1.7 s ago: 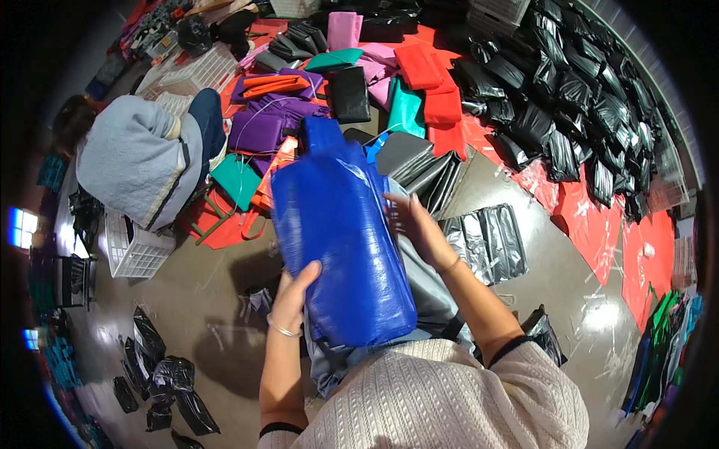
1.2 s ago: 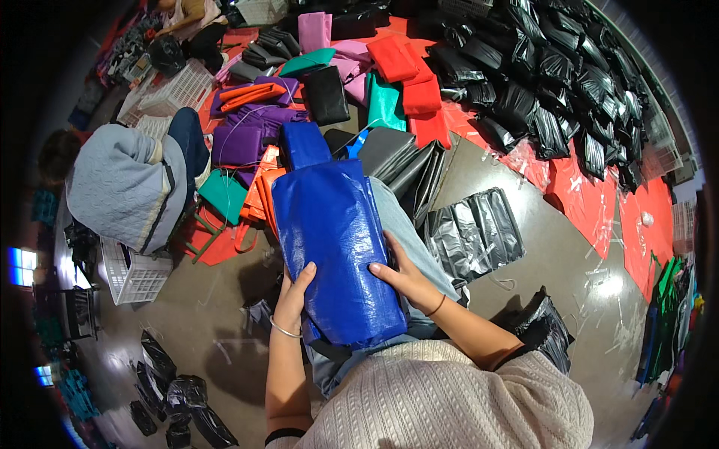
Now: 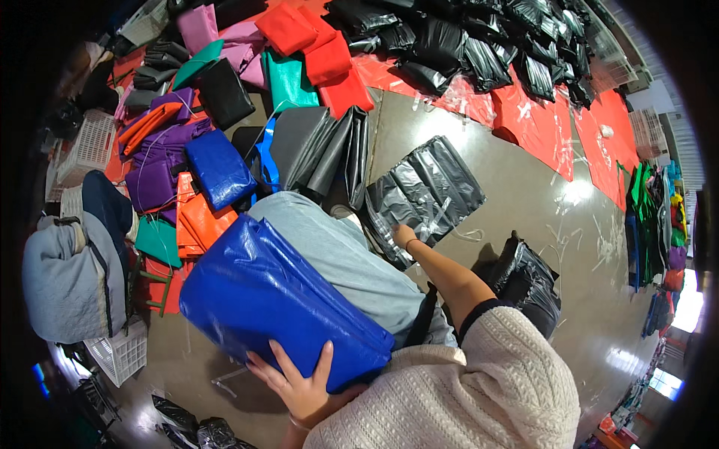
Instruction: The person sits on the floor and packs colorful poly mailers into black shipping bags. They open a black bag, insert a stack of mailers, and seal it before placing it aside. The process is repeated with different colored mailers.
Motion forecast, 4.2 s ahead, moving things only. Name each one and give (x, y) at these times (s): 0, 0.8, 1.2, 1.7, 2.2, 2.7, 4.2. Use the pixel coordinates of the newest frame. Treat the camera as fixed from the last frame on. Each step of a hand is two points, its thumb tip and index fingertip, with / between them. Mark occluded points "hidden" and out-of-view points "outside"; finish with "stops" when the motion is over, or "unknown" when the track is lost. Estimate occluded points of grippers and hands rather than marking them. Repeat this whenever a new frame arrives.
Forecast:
folded glossy blue plastic bundle: (283, 303) (268, 338) (271, 338) (273, 330) (275, 322) (277, 314) (260, 312)
black plastic shipping bag: (425, 200) (425, 200) (425, 200) (425, 200) (422, 196) (414, 165) (184, 201)
left hand: (362, 379)/(326, 344) (329, 371)/(314, 350) (328, 371)/(316, 351) unknown
right hand: (392, 234)/(393, 230) (381, 228)/(394, 214) (374, 232)/(377, 213) (370, 227)/(379, 210) (382, 213)/(390, 203) (451, 145)/(457, 125) (243, 138)/(246, 122)

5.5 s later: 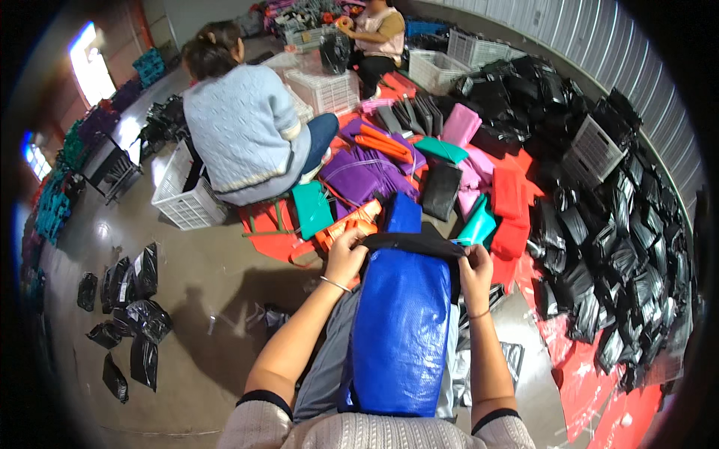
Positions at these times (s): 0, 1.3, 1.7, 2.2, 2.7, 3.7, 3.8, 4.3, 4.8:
folded glossy blue plastic bundle: (401, 331) (401, 331) (408, 326) (418, 320) hidden hidden hidden hidden hidden
black plastic shipping bag: (412, 241) (406, 306) (402, 342) (427, 293) (419, 304) (419, 324) (418, 322) stops
left hand: (366, 243)/(364, 240) (339, 352)/(340, 345) (338, 398)/(338, 387) (355, 284)/(353, 276) (352, 355)/(342, 350) (342, 385)/(332, 386) (341, 385)/(334, 385) (334, 386)/(322, 389) (328, 378)/(317, 381)
right hand: (461, 254)/(465, 255) (438, 373)/(443, 369) (428, 415)/(430, 411) (482, 311)/(478, 318) (451, 375)/(459, 372) (355, 389)/(355, 380) (351, 386)/(351, 377) (448, 415)/(444, 410) (559, 366)/(568, 350)

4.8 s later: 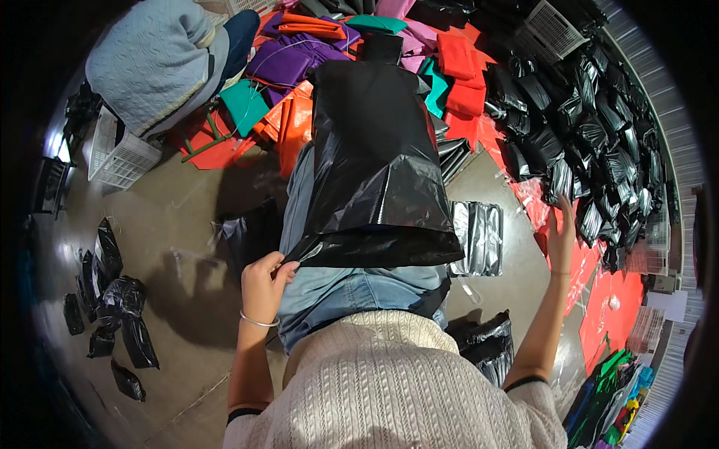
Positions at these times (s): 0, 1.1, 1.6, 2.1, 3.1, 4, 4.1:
black plastic shipping bag: (374, 163) (336, 182) (340, 171) (349, 156) (360, 219) (341, 209) (341, 209)
left hand: (294, 263)/(283, 271) (285, 255)/(277, 250) (271, 262)/(253, 260) (295, 203)/(300, 185) (308, 248)/(313, 226) (283, 229)/(287, 242) (290, 237)/(289, 248)
right hand: (551, 217)/(558, 200) (334, 146)/(308, 104) (390, 79)/(396, 81) (424, 98)/(427, 108) (389, 282)/(375, 243) (333, 280)/(293, 249) (330, 280)/(293, 248)

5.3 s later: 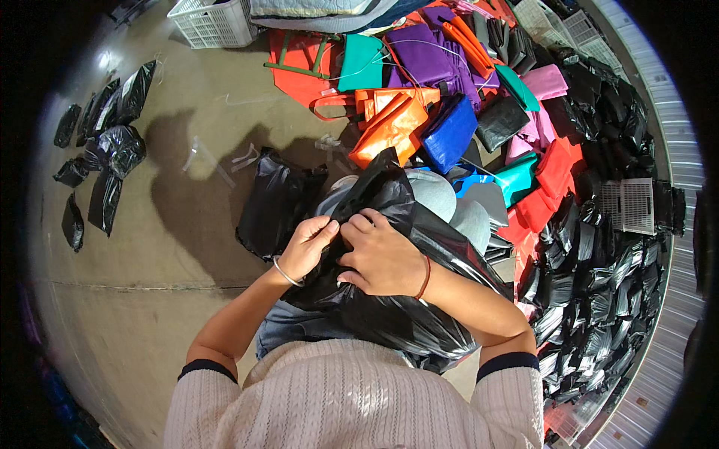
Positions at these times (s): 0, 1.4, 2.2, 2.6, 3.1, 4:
black plastic shipping bag: (407, 269) (408, 292) (423, 289) (428, 284) (433, 287) (431, 294)
left hand: (337, 223)/(328, 239) (315, 312)/(302, 282) (340, 346)/(334, 335) (398, 153)/(384, 127) (423, 175)/(428, 156) (375, 225)/(381, 227)
right hand: (343, 280)/(349, 265) (348, 275)/(348, 237) (336, 285)/(356, 254) (328, 286)/(356, 257) (326, 296)/(350, 263) (326, 318)/(340, 290)

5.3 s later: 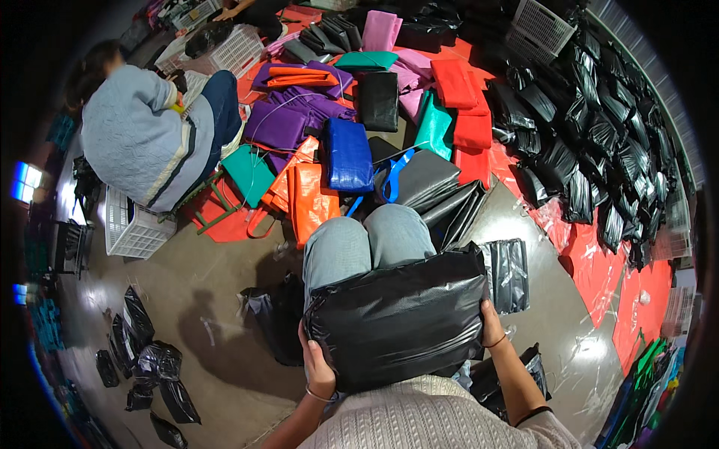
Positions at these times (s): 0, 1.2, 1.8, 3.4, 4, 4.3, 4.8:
black plastic shipping bag: (395, 320) (276, 335) (281, 337) (270, 328) (261, 323) stops
left hand: (307, 341)/(304, 318) (289, 376)/(297, 374) (289, 365)/(291, 372) (275, 333)/(257, 329) (297, 291)/(283, 275) (288, 294)/(278, 282) (295, 290)/(288, 279)
right hand: (480, 301)/(470, 288) (262, 327)/(254, 303) (221, 302)/(216, 295) (636, 407)/(639, 401) (439, 338)/(441, 343) (434, 308)/(437, 307) (429, 290)/(437, 282)

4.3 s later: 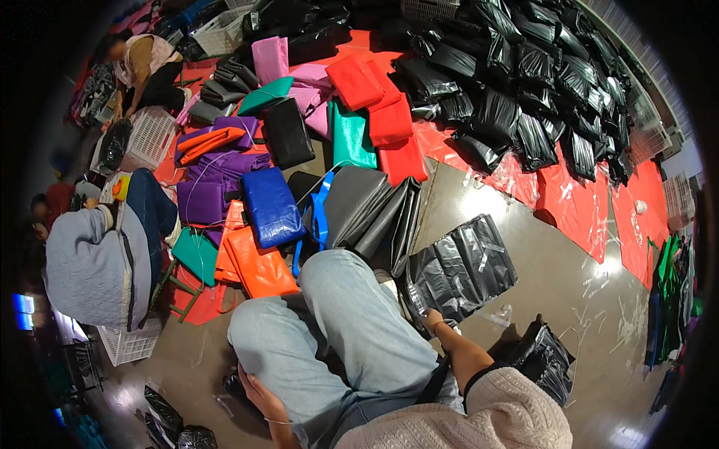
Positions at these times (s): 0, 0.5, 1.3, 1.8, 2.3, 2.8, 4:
left hand: (248, 374)/(241, 362) (252, 369)/(247, 357) outside (304, 448)/(272, 440) (292, 441)/(261, 428) outside/(258, 437) (272, 315)/(273, 311)
right hand: (419, 317)/(422, 314) (406, 302)/(413, 289) (415, 317)/(418, 313) (417, 313)/(419, 308) (420, 309)/(422, 304) (420, 317)/(422, 313) (377, 248)/(374, 245)

